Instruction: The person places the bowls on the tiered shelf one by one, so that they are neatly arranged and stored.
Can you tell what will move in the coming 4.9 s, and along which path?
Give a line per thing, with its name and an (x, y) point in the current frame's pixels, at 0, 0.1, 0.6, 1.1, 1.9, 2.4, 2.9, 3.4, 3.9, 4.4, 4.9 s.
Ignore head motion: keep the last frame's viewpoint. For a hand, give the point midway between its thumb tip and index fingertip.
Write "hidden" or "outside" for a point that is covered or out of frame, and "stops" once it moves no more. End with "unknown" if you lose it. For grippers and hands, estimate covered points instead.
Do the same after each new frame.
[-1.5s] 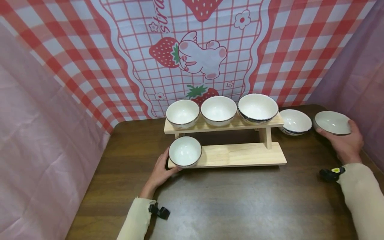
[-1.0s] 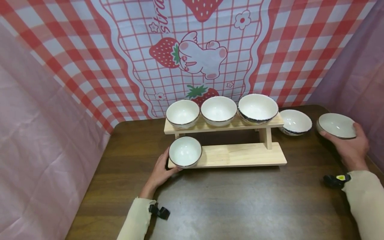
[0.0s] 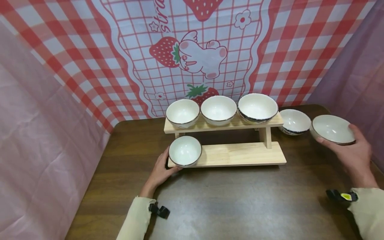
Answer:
pale bowl with thin brown rim: (332, 131) (331, 131) (325, 134) (317, 139) (297, 144) (282, 146) (268, 146) (253, 147) (240, 147) (231, 146) (225, 148)
right hand: (337, 131) (335, 131) (329, 134) (322, 139) (301, 146) (286, 147) (272, 148) (258, 148) (245, 147) (236, 147) (230, 148)

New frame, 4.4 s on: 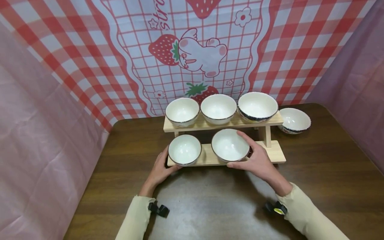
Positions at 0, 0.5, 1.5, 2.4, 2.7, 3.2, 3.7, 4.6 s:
pale bowl with thin brown rim: (230, 145) (225, 147) (221, 147) stops
right hand: (235, 146) (230, 147) (226, 147) (235, 144) (242, 143) (256, 143) (278, 140) (302, 127)

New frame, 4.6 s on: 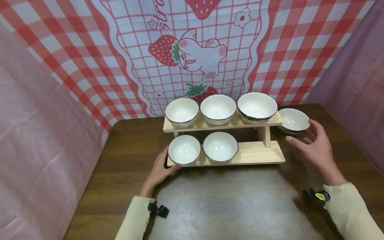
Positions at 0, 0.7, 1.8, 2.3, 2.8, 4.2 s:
right hand: (301, 127) (300, 124) (298, 122) (296, 121) (296, 121) (302, 123)

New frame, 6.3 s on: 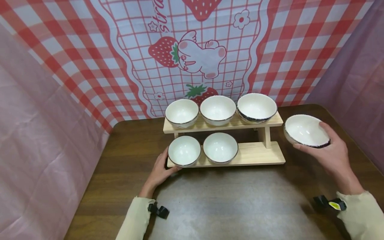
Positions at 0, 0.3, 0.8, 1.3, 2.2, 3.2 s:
white bowl with dark blue pattern: (307, 132) (305, 134) (298, 140) (289, 143) (269, 148) (262, 148)
right hand: (310, 132) (308, 135) (302, 140) (293, 144) (273, 149) (265, 149)

